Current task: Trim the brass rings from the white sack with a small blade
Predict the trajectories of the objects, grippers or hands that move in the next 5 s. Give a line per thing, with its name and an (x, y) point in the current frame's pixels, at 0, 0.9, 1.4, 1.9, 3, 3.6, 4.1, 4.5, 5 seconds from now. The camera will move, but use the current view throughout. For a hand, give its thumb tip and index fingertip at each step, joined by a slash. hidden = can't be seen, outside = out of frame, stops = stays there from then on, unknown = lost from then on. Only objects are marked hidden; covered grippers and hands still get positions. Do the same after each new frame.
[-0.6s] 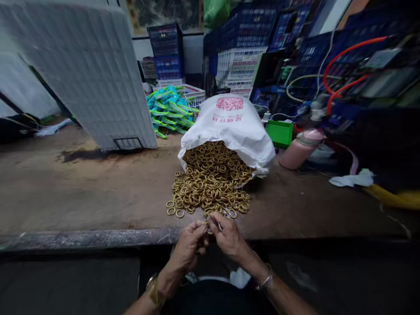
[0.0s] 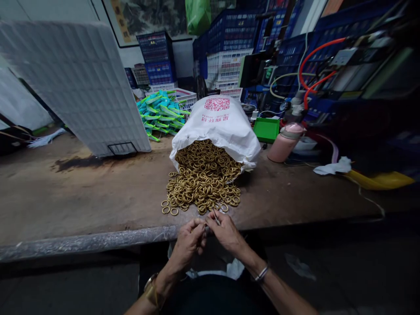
small dark blade: (217, 218) (210, 237) (231, 208) (222, 201) (213, 225) (202, 229) (202, 229) (185, 222) (171, 219)
brass ring: (205, 224) (201, 238) (206, 251) hidden hidden hidden hidden hidden hidden
brass ring: hidden hidden hidden hidden (203, 225) (195, 224) (193, 225) (177, 237) (155, 241)
brass ring: (174, 211) (174, 211) (174, 211) (174, 211) (174, 211) (174, 211) (174, 211) (174, 211) (180, 218)
left hand: (205, 224)/(205, 229) (203, 236)/(202, 242) (209, 251)/(205, 257) unknown
right hand: (207, 218)/(210, 224) (223, 244)/(212, 237) (238, 217)/(232, 210) (227, 207)/(227, 203) (204, 222)/(208, 229) (211, 236)/(202, 232) (207, 235)/(201, 236) (196, 225)/(190, 222) (183, 217)/(178, 214)

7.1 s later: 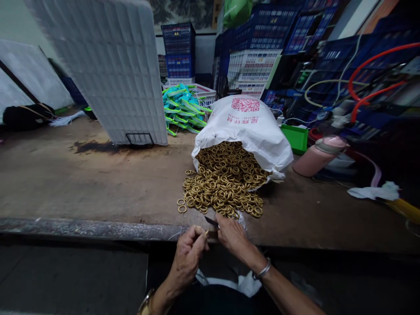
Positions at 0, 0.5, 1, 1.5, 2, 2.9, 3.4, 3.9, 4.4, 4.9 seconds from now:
small dark blade: (211, 221) (179, 210) (183, 215) (219, 211) (215, 220) (222, 218) (218, 222) (211, 221) (201, 212) (224, 206)
brass ring: (206, 234) (171, 232) (166, 234) hidden hidden hidden hidden hidden hidden hidden
brass ring: (182, 209) (189, 213) (196, 218) (204, 224) (210, 222) (212, 225) (211, 226) (207, 235) (190, 231) hidden
bunch of brass rings: hidden (166, 247) (165, 240) hidden hidden hidden hidden hidden (187, 246) (195, 238)
left hand: (205, 232)/(205, 243) (169, 225)/(172, 233) (167, 221)/(170, 225) (200, 221)/(201, 227) (212, 225)/(207, 234) (215, 226)/(213, 237) (211, 226)/(207, 235) (207, 234)/(205, 246) (194, 226)/(195, 228) (200, 220)/(200, 221)
right hand: (221, 230)/(215, 225) (188, 215)/(185, 207) (194, 219)/(189, 213) (207, 216)/(212, 224) (212, 221)/(209, 225) (213, 219)/(215, 230) (218, 225)/(214, 228) (225, 230)/(216, 225) (211, 217)/(206, 210) (215, 205)/(216, 213)

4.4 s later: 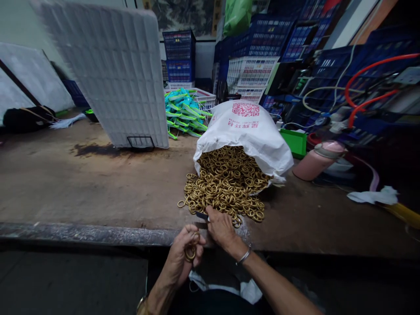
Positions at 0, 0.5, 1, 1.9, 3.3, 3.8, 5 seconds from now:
small dark blade: (203, 216) (226, 211) (227, 217) (225, 229) (225, 219) (215, 231) (250, 218)
brass ring: hidden (218, 213) (216, 231) (213, 229) (214, 227) (209, 227) (200, 226)
bunch of brass rings: (190, 252) (197, 243) hidden hidden hidden hidden (195, 243)
left hand: (196, 231)/(197, 233) (202, 225)/(202, 226) (215, 230)/(220, 226) (214, 227)/(211, 235) (216, 224)/(215, 236) (210, 225)/(210, 232) (199, 225)/(205, 236)
right hand: (213, 221)/(207, 215) (217, 210)/(218, 217) (216, 229)/(221, 233) (214, 225)/(218, 234) (213, 217)/(217, 232) (225, 238)/(212, 231) (246, 219)/(248, 224)

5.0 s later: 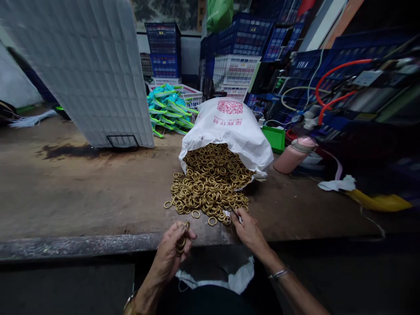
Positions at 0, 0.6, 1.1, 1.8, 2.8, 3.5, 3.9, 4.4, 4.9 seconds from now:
small dark blade: (235, 213) (247, 215) (231, 217) (229, 227) (221, 228) (228, 220) (223, 212) (226, 212) (223, 228)
brass ring: (226, 220) (226, 220) (222, 225) (216, 231) (212, 230) (218, 242) (206, 242) hidden hidden
brass ring: hidden hidden hidden hidden hidden hidden hidden (222, 218) (210, 226)
bunch of brass rings: (180, 244) (185, 243) (189, 248) hidden hidden hidden (202, 256) (201, 250) hidden
left hand: (185, 225)/(191, 235) (190, 225)/(193, 219) (196, 229)/(196, 236) (220, 236)/(220, 241) (213, 229)/(211, 238) (218, 241)/(218, 250) (210, 236)/(211, 238) (209, 230)/(207, 236) (210, 223)/(209, 234)
right hand: (231, 214)/(234, 219) (239, 212)/(239, 216) (233, 223)/(229, 220) (218, 231)/(218, 237) (219, 229)/(215, 234) (235, 227)/(228, 222) (223, 212)/(224, 213) (227, 214)/(225, 215) (216, 226)/(216, 230)

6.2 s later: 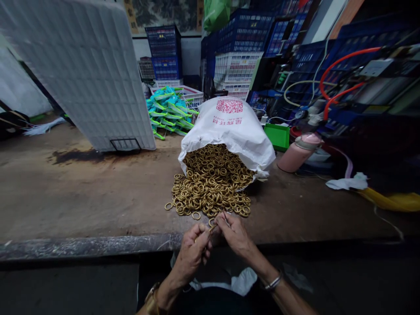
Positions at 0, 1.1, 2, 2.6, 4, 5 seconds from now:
small dark blade: (226, 219) (211, 234) (228, 215) (231, 210) (218, 225) (217, 225)
brass ring: (213, 228) (205, 229) (200, 236) hidden hidden hidden
left hand: (210, 230)/(208, 237) (206, 231)/(204, 238) (199, 231)/(201, 237) (199, 235)/(200, 237) (208, 229)/(206, 237) (208, 230)/(208, 240)
right hand: (217, 218)/(217, 229) (225, 242)/(213, 235) (229, 219)/(229, 216) (233, 215)/(232, 213) (210, 224)/(212, 231) (209, 223)/(212, 233)

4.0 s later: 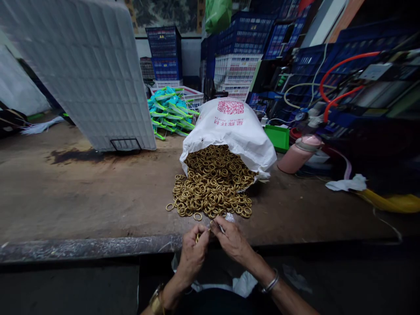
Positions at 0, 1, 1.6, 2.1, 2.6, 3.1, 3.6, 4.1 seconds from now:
small dark blade: (220, 227) (219, 226) (221, 224) (222, 226) (212, 236) (226, 220) (225, 219) (221, 225)
brass ring: (210, 227) (209, 229) (209, 231) (209, 231) (206, 232) (212, 243) (202, 235) hidden
left hand: (211, 230)/(208, 238) (211, 231)/(210, 241) (208, 230)/(208, 238) (206, 233)/(207, 240) (207, 233)/(204, 245) (210, 241)/(210, 250) (201, 230)/(203, 231) (202, 227)/(202, 234)
right hand: (212, 225)/(215, 232) (211, 224)/(214, 234) (212, 221)/(216, 233) (214, 222)/(214, 233) (223, 247)/(210, 239) (235, 229)/(226, 224) (226, 221)/(225, 219) (222, 228)/(219, 226)

